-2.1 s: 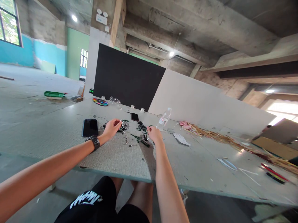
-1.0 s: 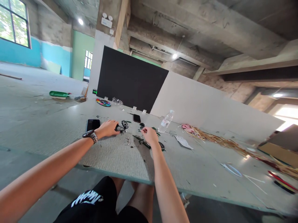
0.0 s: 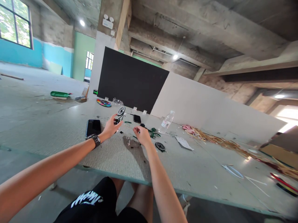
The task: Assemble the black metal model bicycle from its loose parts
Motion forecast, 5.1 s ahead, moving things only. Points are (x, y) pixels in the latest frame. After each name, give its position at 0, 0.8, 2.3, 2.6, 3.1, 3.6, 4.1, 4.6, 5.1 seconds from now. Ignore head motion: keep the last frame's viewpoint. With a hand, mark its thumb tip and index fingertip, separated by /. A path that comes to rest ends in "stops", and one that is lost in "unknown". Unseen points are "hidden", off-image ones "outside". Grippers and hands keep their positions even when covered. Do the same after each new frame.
black model bicycle frame with wheel: (119, 117) (117, 127) (110, 126) stops
small silver screwdriver: (137, 130) (132, 133) (141, 131) (132, 135) (134, 139) (137, 130) (134, 129) stops
left hand: (122, 121)/(117, 114) (120, 127)/(118, 122) (122, 120)/(120, 120) (118, 118)/(117, 119) (123, 122)/(122, 122) (128, 128)/(128, 126) (130, 130)/(129, 129) stops
right hand: (134, 129)/(133, 129) (132, 130)/(131, 130) (140, 131)/(139, 132) (128, 136)/(127, 136) (129, 142)/(130, 142) (133, 130)/(133, 130) (131, 129)/(131, 128) stops

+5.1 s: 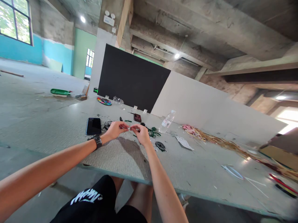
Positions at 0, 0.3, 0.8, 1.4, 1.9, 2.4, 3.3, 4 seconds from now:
left hand: (130, 129)/(129, 128) (129, 130)/(128, 130) (129, 130)/(128, 130) (128, 130)/(127, 130) (128, 131)/(126, 132) (127, 127)/(125, 127) (127, 126)/(124, 128) (117, 114)/(120, 117)
right hand: (131, 128)/(130, 127) (132, 128)/(131, 127) (132, 128)/(131, 127) (129, 128)/(130, 127) (128, 130)/(131, 127) (146, 124)/(144, 123) (148, 131)/(147, 132) (148, 131)/(146, 133)

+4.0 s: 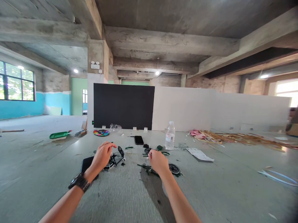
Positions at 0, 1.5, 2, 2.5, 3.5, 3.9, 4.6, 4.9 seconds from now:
left hand: (111, 146)/(116, 148) (120, 157)/(117, 145) (122, 161)/(118, 150) (121, 162)/(117, 150) (115, 154)/(114, 147) stops
right hand: (151, 155)/(150, 157) (143, 155)/(142, 158) (146, 154)/(145, 156) (148, 155)/(148, 157) (155, 155)/(155, 157) (160, 147)/(159, 149) unknown

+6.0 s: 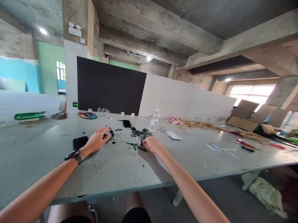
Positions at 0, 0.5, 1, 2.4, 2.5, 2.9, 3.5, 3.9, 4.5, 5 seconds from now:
right hand: (145, 144)/(145, 146) (141, 137)/(141, 137) (145, 142)/(143, 141) (148, 141)/(148, 141) (148, 141)/(148, 141) (144, 132)/(143, 133) (117, 139)/(116, 138) (115, 140)/(113, 139) (114, 140)/(115, 140) (112, 139)/(116, 136)

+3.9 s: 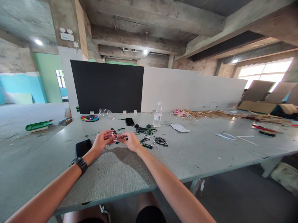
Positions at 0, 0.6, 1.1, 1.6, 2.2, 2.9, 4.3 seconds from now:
black model bicycle frame with wheel: (112, 137) (112, 137) (112, 137) (112, 137) (112, 137) (110, 137) (112, 145)
small silver screwdriver: (122, 138) (122, 138) (120, 137) (119, 139) (122, 137) (127, 133) (125, 131)
left hand: (116, 136)/(114, 131) (116, 136)/(114, 132) (115, 136)/(111, 134) (115, 136)/(111, 135) (118, 140)/(115, 132) (113, 142)/(110, 134) (117, 135)/(118, 139)
right hand: (117, 140)/(116, 140) (117, 140)/(118, 141) (115, 139)/(118, 136) (115, 139)/(115, 139) (116, 137)/(117, 135) (126, 132)/(125, 131) (123, 132)/(123, 130)

